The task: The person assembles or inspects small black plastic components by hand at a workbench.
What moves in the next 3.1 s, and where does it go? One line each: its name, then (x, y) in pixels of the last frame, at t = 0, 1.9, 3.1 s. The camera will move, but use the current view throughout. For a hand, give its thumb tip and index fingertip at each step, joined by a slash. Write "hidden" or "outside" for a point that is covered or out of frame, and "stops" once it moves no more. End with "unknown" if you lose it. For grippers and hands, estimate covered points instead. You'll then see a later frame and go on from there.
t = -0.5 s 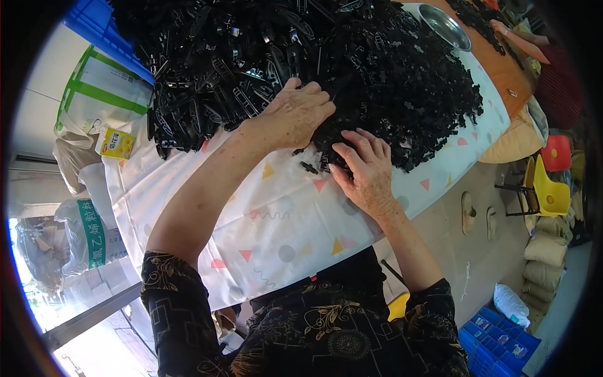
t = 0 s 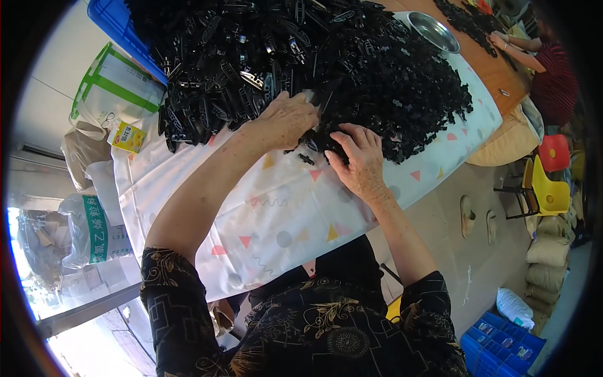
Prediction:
long black plastic hair clip: (324, 98) (300, 222) (317, 232)
left hand: (295, 130)/(311, 123) (299, 233)/(301, 213) (320, 250)/(325, 226)
right hand: (333, 153)/(337, 136) (319, 222)/(314, 226) (327, 235)/(319, 224)

